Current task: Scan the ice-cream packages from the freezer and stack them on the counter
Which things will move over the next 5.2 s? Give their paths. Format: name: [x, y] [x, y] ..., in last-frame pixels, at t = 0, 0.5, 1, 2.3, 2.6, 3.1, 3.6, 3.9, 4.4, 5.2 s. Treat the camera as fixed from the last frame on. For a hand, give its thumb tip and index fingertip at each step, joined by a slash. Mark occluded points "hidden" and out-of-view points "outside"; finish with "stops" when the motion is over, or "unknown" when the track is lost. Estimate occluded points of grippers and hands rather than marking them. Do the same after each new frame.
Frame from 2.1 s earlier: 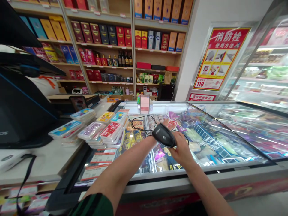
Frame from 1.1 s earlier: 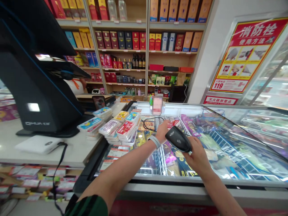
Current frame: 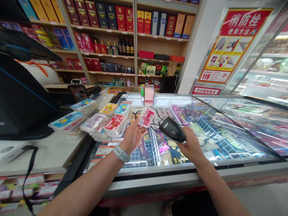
black barcode scanner: [172, 130] [172, 131] [172, 131] [171, 129] [172, 127] [170, 121] [136, 131] [101, 130] [87, 128] [132, 113]
red-label ice-cream package: [147, 117] [147, 117] [147, 117] [121, 108] [121, 110] [118, 109] [118, 109] [118, 109] [118, 109] [150, 107]
left hand: [139, 119]/[146, 118] [139, 119]/[146, 118] [139, 119]/[145, 118] [123, 114]/[119, 104] [125, 114]/[121, 105] [164, 147]/[161, 129] [141, 145]/[142, 133] [105, 142]/[110, 141] [97, 140]/[99, 140] [132, 124]/[130, 121]
right hand: [176, 139]/[175, 133] [177, 139]/[175, 132] [177, 140]/[175, 132] [178, 138]/[176, 131] [178, 136]/[177, 128] [165, 132]/[169, 127] [140, 154]/[142, 130] [149, 129]/[145, 120] [134, 111]/[124, 104] [135, 109]/[132, 106]

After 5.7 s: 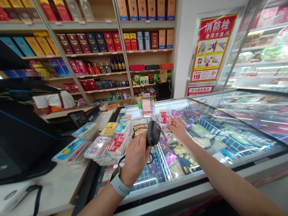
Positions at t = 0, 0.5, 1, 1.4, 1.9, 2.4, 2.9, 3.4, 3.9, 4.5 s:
black barcode scanner: [153, 134] [153, 138] [152, 140] [151, 140] [151, 140] [152, 140] [153, 140] [153, 141] [153, 142] [157, 151]
red-label ice-cream package: [165, 118] [164, 117] [162, 119] [163, 119] [163, 119] [163, 119] [163, 119] [170, 115] [180, 119] [179, 120]
left hand: [146, 145]/[148, 132] [146, 148]/[148, 138] [143, 151]/[146, 137] [142, 151]/[147, 138] [142, 151]/[147, 138] [144, 151]/[147, 138] [144, 151]/[148, 138] [145, 152]/[148, 138] [144, 153]/[147, 137] [145, 167]/[150, 146]
right hand: [167, 123]/[167, 122] [168, 122]/[167, 119] [167, 123]/[167, 121] [168, 123]/[167, 120] [168, 122]/[167, 120] [168, 123]/[167, 120] [168, 123]/[167, 120] [174, 119]/[173, 117] [184, 121]/[185, 119] [133, 146]/[129, 136]

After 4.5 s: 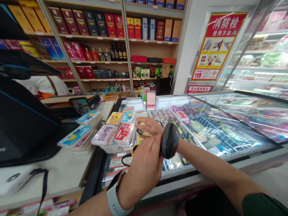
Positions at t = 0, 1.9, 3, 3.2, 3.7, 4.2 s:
black barcode scanner: [170, 140] [162, 132] [156, 129] [153, 127] stops
red-label ice-cream package: [124, 131] [125, 118] [168, 116] [171, 115] stops
left hand: [158, 154]/[163, 136] [154, 147]/[156, 130] [150, 140]/[152, 127] [149, 137]/[149, 125] [150, 136]/[151, 128] [148, 136]/[150, 127]
right hand: [142, 136]/[137, 126] [128, 128]/[118, 124] [170, 120]/[169, 118] [172, 119]/[172, 117] stops

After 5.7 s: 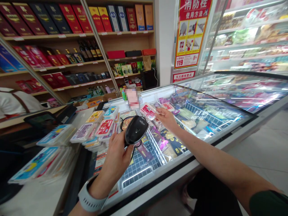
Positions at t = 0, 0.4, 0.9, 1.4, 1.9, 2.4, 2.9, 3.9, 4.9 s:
red-label ice-cream package: [149, 111] [149, 111] [156, 107] [165, 105] stops
blue-label ice-cream package: [111, 111] [111, 111] [111, 111] [111, 111] [111, 111] [111, 111] [110, 113] [156, 109] [151, 111]
right hand: [154, 114]/[155, 112] [154, 114]/[155, 113] [162, 109]/[161, 107] [170, 106]/[169, 104] [163, 110]/[163, 107] [128, 115]/[119, 110] [117, 114]/[113, 112] [160, 113]/[158, 112] [155, 115]/[155, 112]

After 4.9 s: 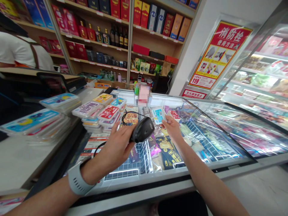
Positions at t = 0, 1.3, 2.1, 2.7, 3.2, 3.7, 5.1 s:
blue-label ice-cream package: [159, 115] [158, 115] [177, 112] [173, 115] [175, 116] stops
right hand: [161, 120]/[162, 118] [162, 120]/[162, 117] [182, 114]/[182, 115] [170, 121]/[177, 113] [173, 120]/[179, 113] [159, 118]/[159, 109] [139, 111]/[134, 106]

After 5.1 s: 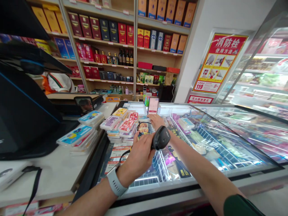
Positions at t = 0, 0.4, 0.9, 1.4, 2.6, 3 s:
blue-label ice-cream package: hidden [163, 123] [174, 124] [173, 127] [171, 125] [178, 124]
right hand: [151, 120]/[146, 117] [165, 125]/[164, 125] [177, 130]/[175, 128] [176, 131]/[175, 126] [175, 129]/[173, 127] [181, 128]/[179, 124]

